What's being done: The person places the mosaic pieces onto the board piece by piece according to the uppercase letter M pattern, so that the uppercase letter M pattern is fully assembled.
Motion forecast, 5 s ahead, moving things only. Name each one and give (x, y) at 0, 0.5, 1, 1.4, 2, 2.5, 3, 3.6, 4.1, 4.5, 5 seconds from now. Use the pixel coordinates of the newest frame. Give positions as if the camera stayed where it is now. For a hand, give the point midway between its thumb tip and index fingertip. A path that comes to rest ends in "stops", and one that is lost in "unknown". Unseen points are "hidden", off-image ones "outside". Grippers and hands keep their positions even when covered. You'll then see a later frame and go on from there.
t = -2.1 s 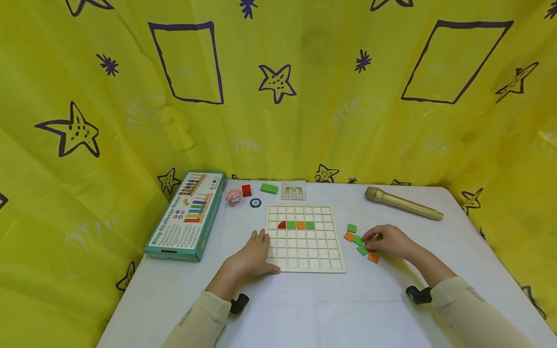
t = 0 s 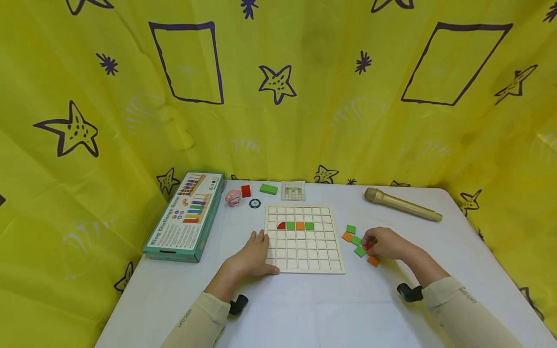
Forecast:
red quarter-round mosaic tile: (368, 246) (366, 243) (359, 233) (355, 224) (340, 221) (330, 222) (323, 224) (318, 226) stops
right hand: (371, 252) (370, 248) (365, 233) (356, 227) (344, 222) (333, 222) (328, 224) (322, 225) stops

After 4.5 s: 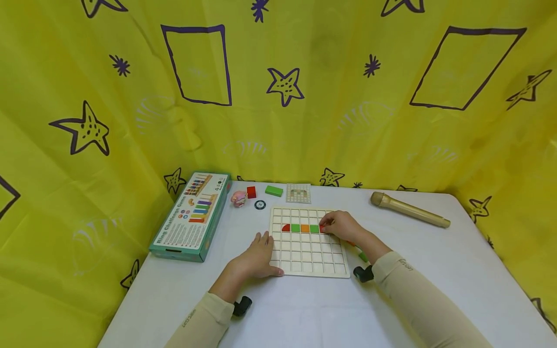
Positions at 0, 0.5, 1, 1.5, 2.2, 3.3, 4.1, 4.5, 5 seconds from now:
green square mosaic tile: (356, 233) (356, 233) (356, 233) (356, 233) (356, 233) (356, 232) (356, 232) (354, 230) (341, 227)
right hand: (325, 228) (325, 230) (327, 228) (340, 224) (354, 228) (362, 235) (361, 232) (360, 229) (348, 225)

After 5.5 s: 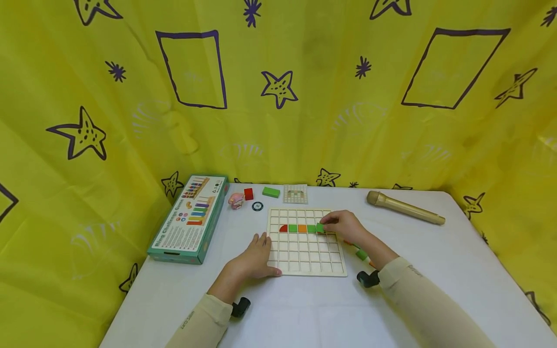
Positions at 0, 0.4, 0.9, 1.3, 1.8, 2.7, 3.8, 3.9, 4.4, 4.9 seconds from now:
green square mosaic tile: (320, 228) (309, 230) (298, 230) (290, 234) (284, 235) stops
right hand: (326, 227) (315, 228) (304, 229) (296, 231) (291, 233) (289, 237) (300, 234) (302, 234) (316, 231) (330, 230)

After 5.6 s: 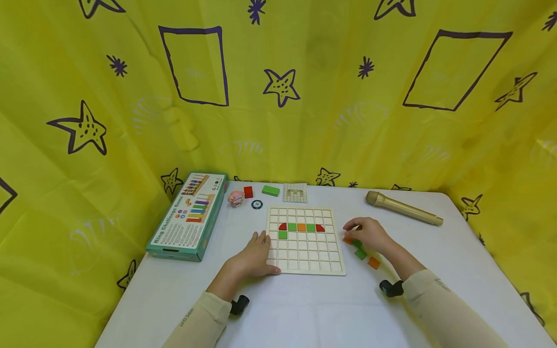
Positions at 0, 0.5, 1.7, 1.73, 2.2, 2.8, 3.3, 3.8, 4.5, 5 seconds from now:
orange square mosaic tile: (348, 239) (348, 239) (347, 239) (347, 239) (348, 238) (347, 238) (344, 239) (341, 233) (319, 232) (302, 235)
right hand: (348, 233) (357, 239) (359, 244) (359, 244) (359, 244) (352, 242) (350, 239) (346, 232) (323, 230) (307, 234)

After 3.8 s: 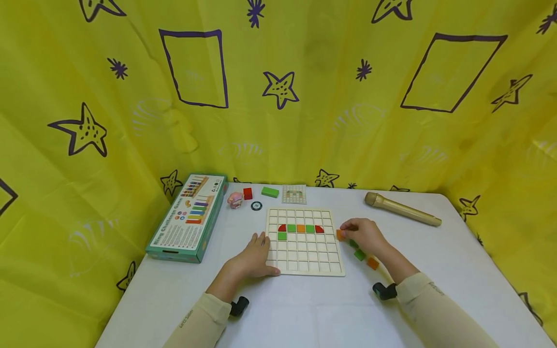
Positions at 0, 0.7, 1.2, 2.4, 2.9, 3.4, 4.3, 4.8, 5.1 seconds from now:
orange square mosaic tile: (340, 234) (318, 233) (302, 236) (282, 244) stops
right hand: (345, 233) (322, 231) (307, 235) (287, 243) (287, 246) (290, 245) (331, 234) (350, 237) (355, 242)

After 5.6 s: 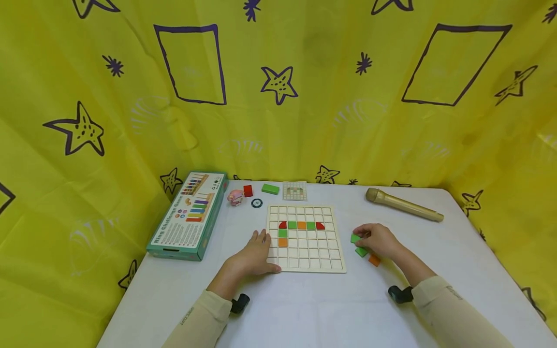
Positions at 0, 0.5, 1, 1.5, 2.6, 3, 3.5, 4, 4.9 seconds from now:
green square mosaic tile: (355, 239) (355, 238) (347, 233) (330, 228) (303, 233) stops
right hand: (359, 241) (358, 240) (351, 232) (336, 226) (308, 231) (308, 232) (307, 234) (309, 233) (344, 232)

